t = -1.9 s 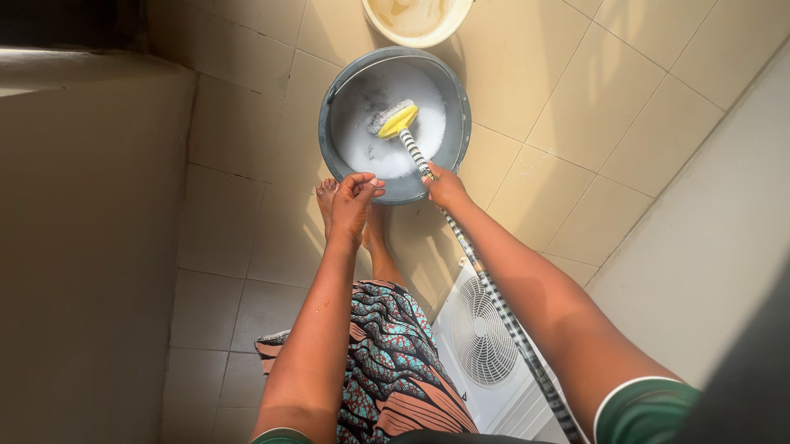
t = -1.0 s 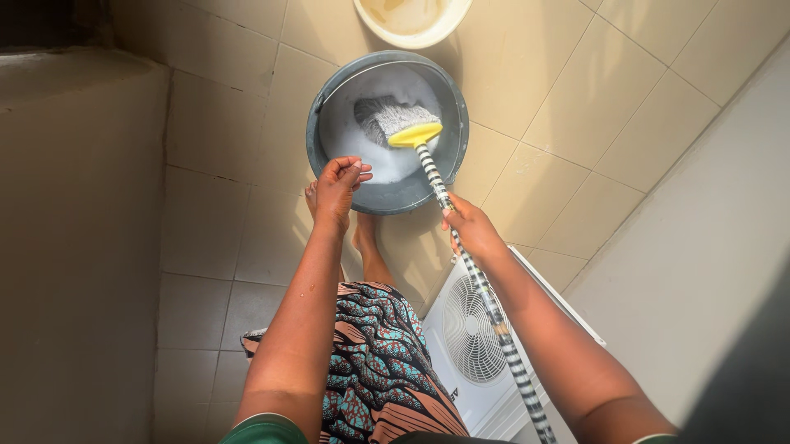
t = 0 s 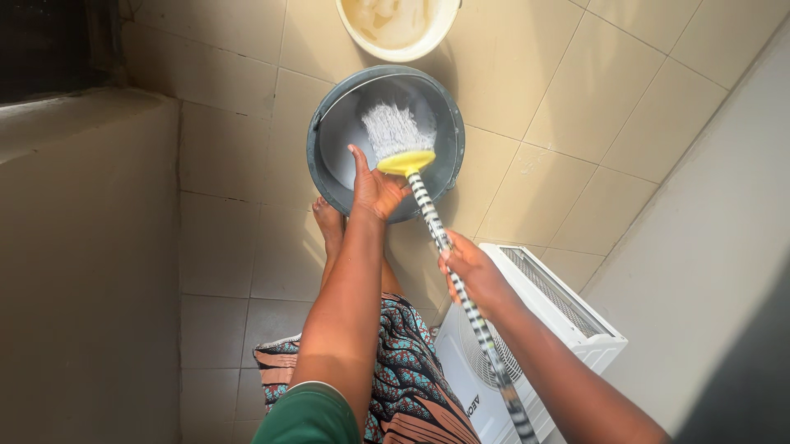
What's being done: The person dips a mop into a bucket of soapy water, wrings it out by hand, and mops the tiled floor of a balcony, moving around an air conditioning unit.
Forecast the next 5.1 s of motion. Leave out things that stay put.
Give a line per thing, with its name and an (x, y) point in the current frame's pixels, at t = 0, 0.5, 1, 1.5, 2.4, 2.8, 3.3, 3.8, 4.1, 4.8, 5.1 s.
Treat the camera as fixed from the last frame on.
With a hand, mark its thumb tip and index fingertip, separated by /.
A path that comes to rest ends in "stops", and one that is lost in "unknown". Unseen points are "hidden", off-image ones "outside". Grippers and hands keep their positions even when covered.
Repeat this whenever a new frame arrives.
string mop with yellow head and striped wooden handle: (441, 241) (430, 278) (434, 278) (423, 291) (475, 322) (478, 322) (479, 331) (494, 342) (546, 362) outside (629, 443)
left hand: (349, 147)/(403, 150) (399, 195)/(405, 171) (401, 176)/(409, 177) (387, 189)/(405, 181) (433, 212)/(430, 190) (430, 207)/(435, 202) (429, 213)/(436, 207) (468, 231)/(456, 212) (570, 247)/(573, 217) outside outside
right hand: (444, 251)/(436, 232) (422, 154)/(410, 151) (389, 157)/(376, 136) (462, 192)/(442, 146) (380, 194)/(418, 209) (396, 194)/(417, 209) (404, 204)/(426, 221) (451, 224)/(462, 220) (647, 246)/(623, 190) outside outside

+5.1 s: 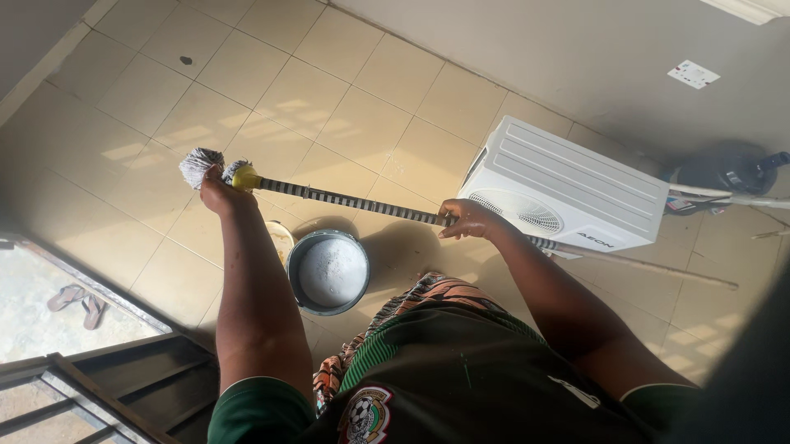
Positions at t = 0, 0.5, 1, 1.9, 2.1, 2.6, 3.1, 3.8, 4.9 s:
string mop with yellow head and striped wooden handle: (370, 206) (445, 185) (462, 147) (385, 100) (355, 74) (308, 28) outside outside outside
left hand: (210, 167)/(212, 162) (409, 178)/(410, 182) (428, 151)/(427, 153) (368, 109)/(368, 113) (341, 84)/(318, 85) (344, 60)/(339, 72) (369, 25)/(351, 23) outside outside
right hand: (441, 235)/(443, 223) (463, 187)/(460, 183) (534, 131)/(536, 127) (428, 83)/(409, 82) (403, 58)/(386, 52) outside outside outside outside

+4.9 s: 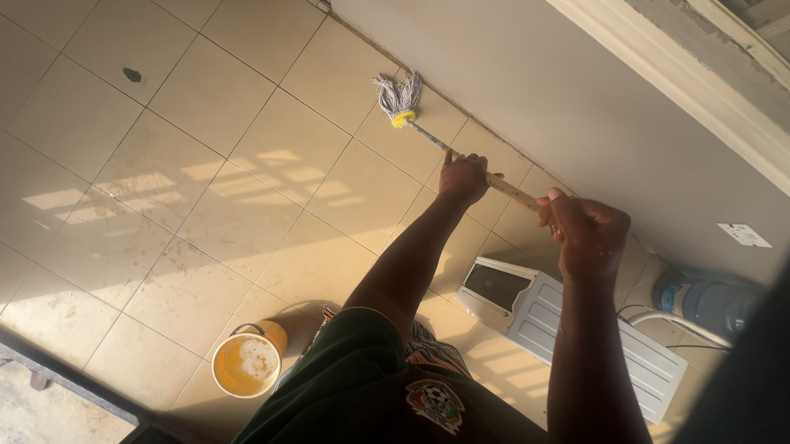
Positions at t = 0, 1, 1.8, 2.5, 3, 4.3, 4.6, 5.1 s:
string mop with yellow head and striped wooden handle: (447, 149) (492, 159) (410, 247) (538, 372) (555, 376) (631, 249) (666, 276) (706, 294)
left hand: (501, 174)/(480, 172) (526, 185)/(519, 185) (440, 232)/(439, 233) (550, 326)/(542, 320) (543, 314)/(534, 301) (601, 290)/(606, 278) (635, 306)/(640, 300) (661, 306)/(657, 302)
right hand: (556, 191)/(552, 223) (601, 211)/(595, 232) (570, 247)/(581, 285) outside outside (717, 365)/(704, 378) (775, 390)/(761, 407) (785, 398)/(779, 421)

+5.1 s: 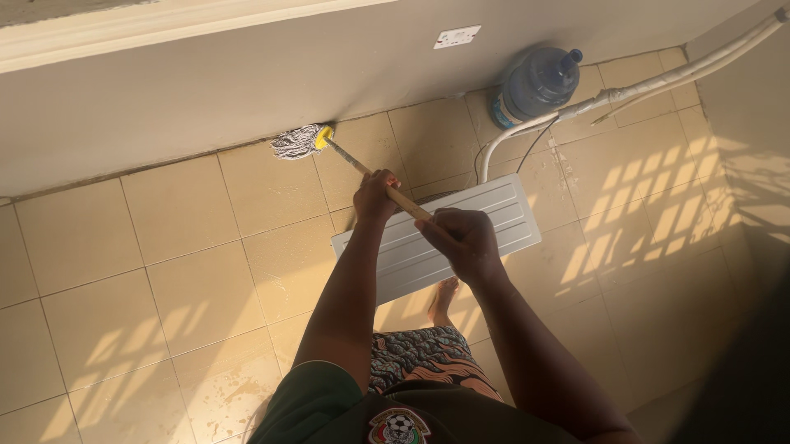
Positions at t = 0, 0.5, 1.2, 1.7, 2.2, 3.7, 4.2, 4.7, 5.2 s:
string mop with yellow head and striped wooden handle: (362, 169) (527, 119) (552, 125) (410, 179) (328, 230) (265, 226) (298, 251) (316, 240) (305, 284)
left hand: (397, 184)/(392, 185) (524, 150)/(527, 149) (561, 151)/(550, 152) (441, 181)/(438, 178) (374, 207)/(368, 219) (316, 213)/(316, 202) (352, 215)/(351, 211) (368, 198)/(365, 187) (337, 221)/(339, 223)
right hand: (422, 226)/(439, 247) (622, 163)/(635, 181) (676, 128)/(689, 149) (542, 163)/(566, 185) (432, 205)/(460, 218) (341, 231)/(335, 243) (384, 215)/(378, 222) (354, 193)/(349, 205) (300, 211)/(309, 221)

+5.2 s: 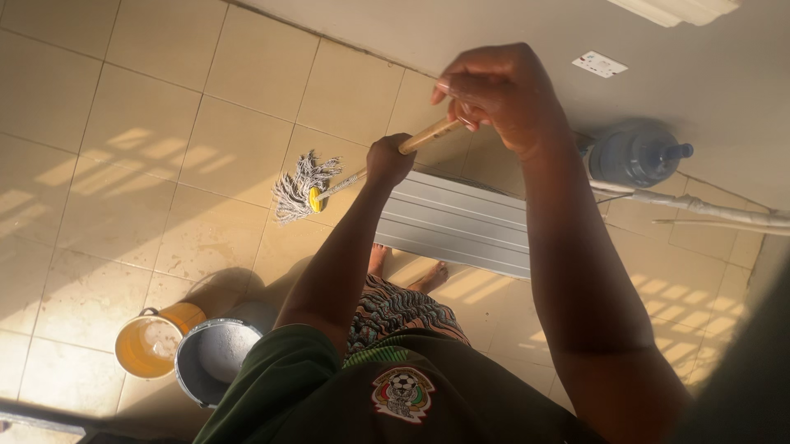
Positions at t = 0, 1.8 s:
string mop with yellow head and striped wooden handle: (368, 171) (640, 160)
left hand: (411, 147)/(411, 151) (648, 189)/(635, 173)

